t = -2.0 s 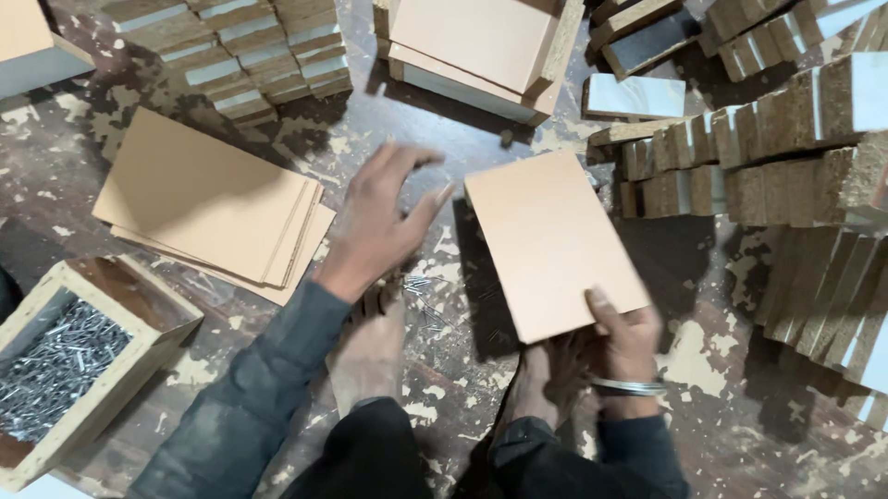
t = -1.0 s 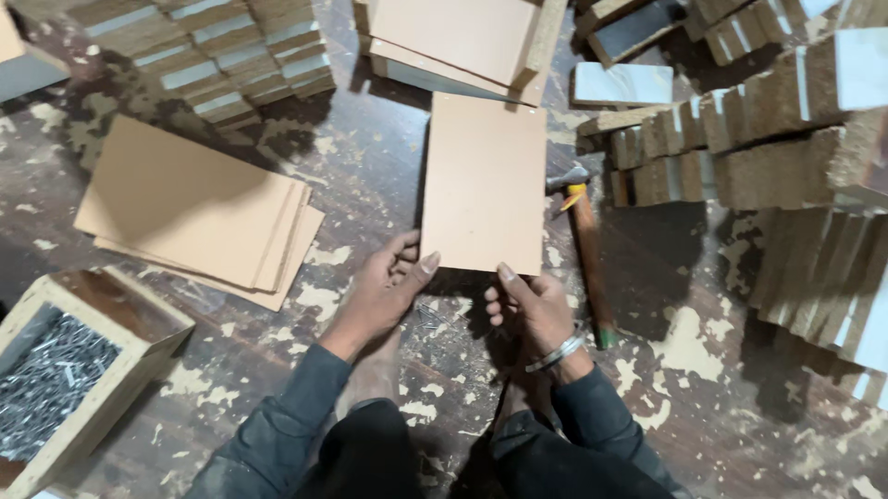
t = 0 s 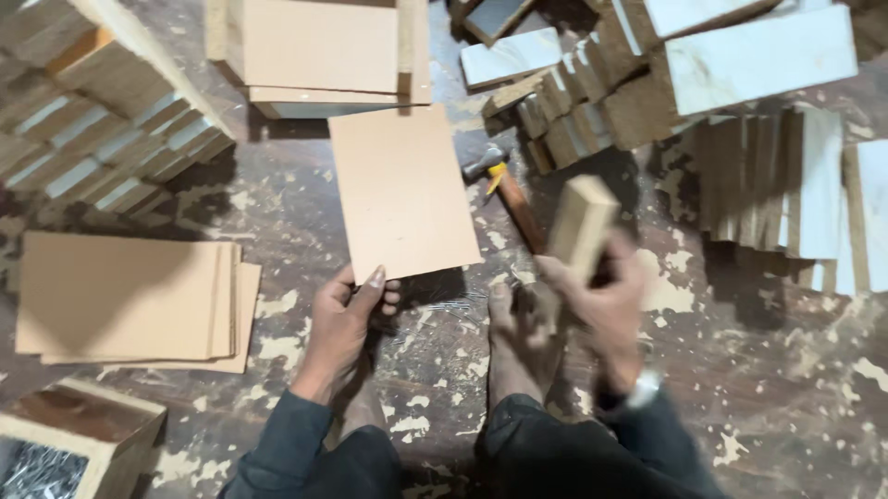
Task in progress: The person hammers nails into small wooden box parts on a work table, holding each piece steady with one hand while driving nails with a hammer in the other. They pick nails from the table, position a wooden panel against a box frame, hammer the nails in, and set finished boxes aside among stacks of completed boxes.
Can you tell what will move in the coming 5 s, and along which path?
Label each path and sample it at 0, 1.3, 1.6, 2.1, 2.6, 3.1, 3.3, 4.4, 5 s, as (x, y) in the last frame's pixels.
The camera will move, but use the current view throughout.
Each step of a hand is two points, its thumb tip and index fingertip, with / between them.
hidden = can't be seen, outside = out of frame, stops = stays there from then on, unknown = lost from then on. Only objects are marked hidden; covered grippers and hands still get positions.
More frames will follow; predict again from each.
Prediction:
short chipboard side piece: (576, 249) (438, 278) (439, 275) (436, 275) hidden hidden hidden hidden hidden
left hand: (383, 273)/(395, 271) (396, 281)/(387, 260) (394, 280)/(385, 258) (384, 285)/(378, 267) (374, 273)/(367, 252) (375, 277)/(362, 253) (371, 279)/(360, 259) (360, 278)/(348, 263) (336, 290)/(346, 278)
right hand: (544, 268)/(571, 238) (494, 249)/(439, 260) (492, 243)/(437, 259) (486, 235)/(455, 273) (455, 264)/(465, 237) (456, 264)/(470, 236) (450, 264)/(466, 240) (454, 265)/(473, 262) (466, 261)/(470, 257)

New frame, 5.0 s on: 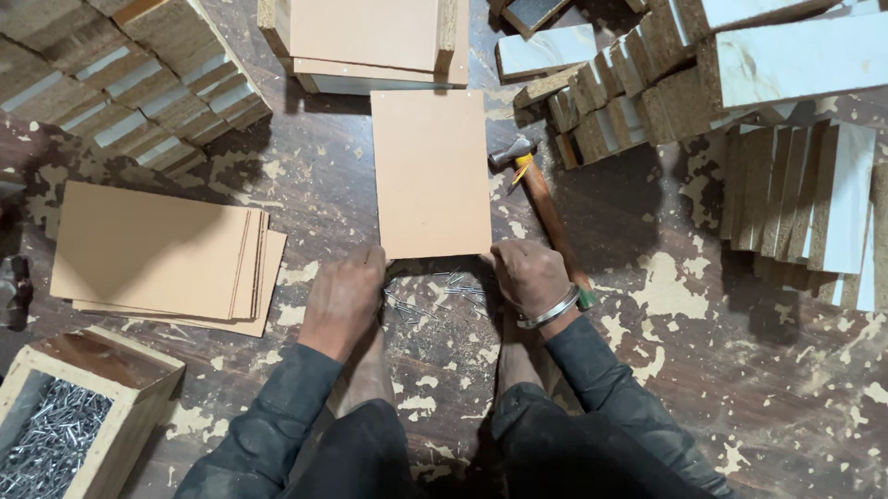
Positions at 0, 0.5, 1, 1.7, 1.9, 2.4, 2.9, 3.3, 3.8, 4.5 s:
wooden-handled hammer with yellow band: (547, 218) (547, 218) (547, 218) (547, 218) (548, 217) (544, 223) (545, 234) (592, 273) (543, 312) (569, 307)
left hand: (359, 270)/(369, 259) (362, 269)/(369, 263) (365, 272)/(373, 249) (440, 298)/(451, 281) (434, 291)/(442, 284) (427, 296)/(435, 288) (449, 290)/(454, 278) (471, 270)/(474, 253) (471, 255)/(471, 241) (471, 253)/(472, 242)
right hand: (489, 251)/(493, 247) (494, 254)/(497, 250) (488, 256)/(499, 249) (571, 271)/(607, 251) (556, 271)/(587, 237) (554, 283)/(579, 282) (557, 259)/(538, 262) (580, 325)/(580, 321) (556, 360)/(566, 347) (571, 351)/(580, 338)

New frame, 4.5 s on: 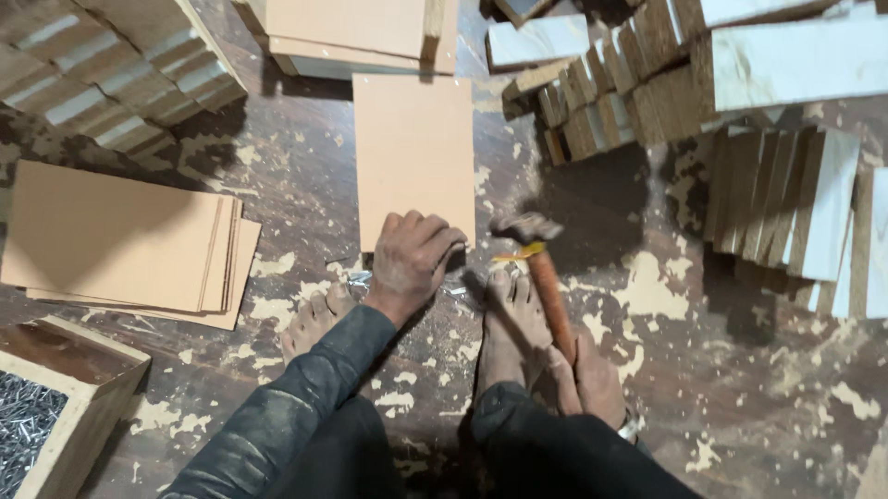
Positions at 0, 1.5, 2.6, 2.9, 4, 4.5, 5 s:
wooden-handled hammer with yellow band: (552, 305) (579, 254) (554, 313) (530, 303) (528, 295) (540, 257) (552, 302)
left hand: (456, 248)/(457, 236) (363, 263)/(376, 234) (351, 257)/(373, 228) (354, 256)/(372, 228) (354, 256)/(374, 229) (359, 250)/(378, 227) (365, 283)/(368, 248)
right hand: (553, 349)/(563, 336) (464, 241)/(477, 234) (564, 368)/(562, 360) (560, 343)/(551, 354) (552, 325)/(548, 329) (563, 303)/(558, 304) (561, 339)/(552, 363)

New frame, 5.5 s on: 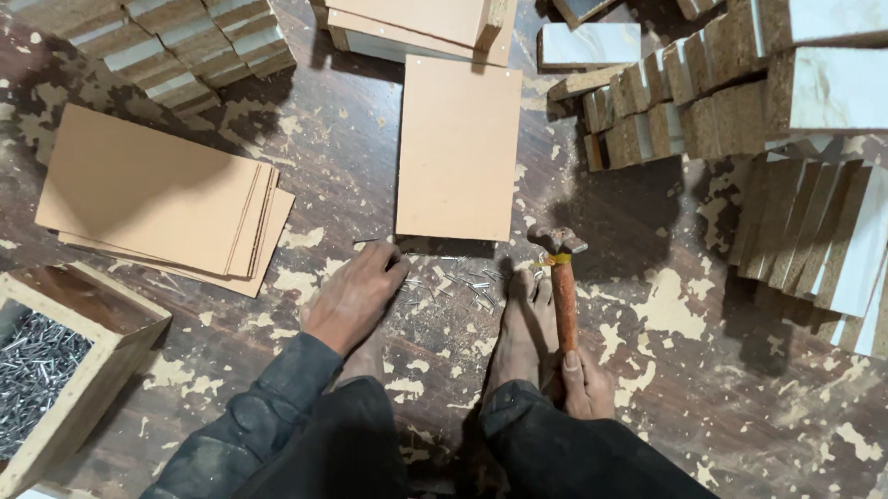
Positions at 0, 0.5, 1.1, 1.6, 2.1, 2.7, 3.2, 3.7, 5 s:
wooden-handled hammer with yellow band: (565, 309) (551, 315) (546, 306) (514, 292) (480, 285) (487, 272) (483, 283) (487, 286) (485, 261)
small steel nail: hidden hidden (410, 283) (417, 224) (421, 224) (425, 225) (422, 230) (422, 230) hidden
left hand: (379, 279)/(399, 261) (397, 278)/(399, 267) (401, 279)/(408, 260) (406, 229)/(413, 216) (410, 232)/(412, 222) (414, 233)/(416, 221) (404, 241)/(410, 206) (407, 240)/(412, 207) (405, 240)/(404, 217)
right hand: (570, 351)/(562, 362) (564, 356)/(563, 369) (564, 354)/(560, 359) (548, 335)/(544, 344) (528, 329)/(525, 322) (533, 316)/(534, 312) (534, 330)/(530, 322) (536, 320)/(535, 324) (532, 315)/(539, 293)

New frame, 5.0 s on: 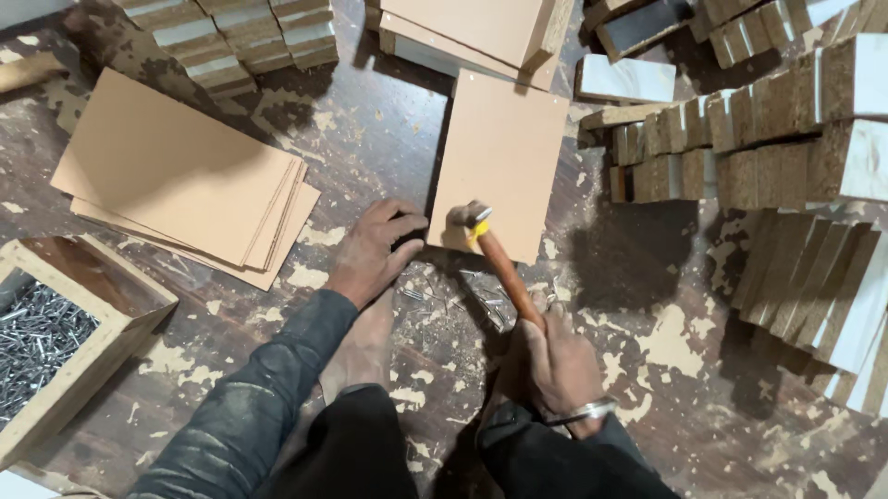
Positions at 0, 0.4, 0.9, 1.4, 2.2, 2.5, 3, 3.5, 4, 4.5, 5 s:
tan rectangular box panel: (498, 166) (501, 170) (501, 173) (449, 176) (479, 164) (479, 159) (494, 173) (504, 174) (502, 176) (512, 177) (507, 181)
long white laminated chipboard piece: hidden hidden hidden hidden (741, 324) (514, 282) (487, 251) (486, 245) (478, 242) (499, 232) (488, 246)
wooden-handled hammer with yellow band: (511, 281) (509, 282) (634, 357) (652, 337) stops
left hand: (420, 248)/(422, 225) (423, 245)/(425, 224) (465, 178)/(465, 176) (422, 228)/(422, 199) (415, 246)/(395, 201) (400, 216)/(406, 174) (408, 231)/(423, 200) (415, 232)/(424, 206) (426, 227)/(430, 187) (430, 217)/(436, 183) (425, 230)/(431, 190)
right hand: (536, 335)/(544, 314) (534, 333)/(540, 330) (622, 378)/(589, 394) (659, 374)/(687, 366) (734, 379)/(746, 372) (567, 311)/(574, 290) (523, 263)/(560, 254) (535, 254)/(563, 255) (547, 249)/(557, 237) (537, 214)/(544, 206) (552, 243)/(571, 236)

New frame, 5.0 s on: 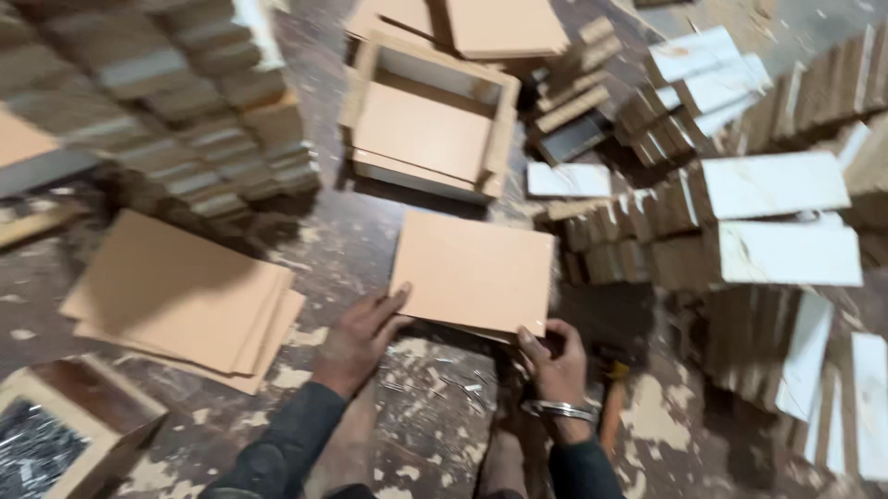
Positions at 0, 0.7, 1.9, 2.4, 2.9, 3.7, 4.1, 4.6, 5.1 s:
tan rectangular box panel: (473, 273) (467, 274) (470, 276) (469, 273) (471, 270) (468, 265) (461, 266) (457, 265) (451, 265)
long white laminated chipboard piece: (463, 333) (458, 336) (459, 336) (459, 332) (459, 327) (463, 322) (458, 324) (450, 325) (443, 326)
left hand: (403, 323)/(407, 286) (412, 326)/(402, 292) (400, 325)/(405, 293) (402, 318)/(408, 287) (403, 312)/(395, 278) (406, 300)/(407, 278) (404, 300)/(403, 282) (397, 301)/(396, 279) (390, 299)/(391, 280)
right hand: (522, 325)/(540, 317) (509, 351)/(534, 321) (512, 344)/(529, 316) (521, 341)/(533, 316) (539, 326)/(543, 302) (534, 320)/(531, 290) (522, 315)/(537, 278) (508, 316)/(529, 280) (505, 311)/(520, 276)

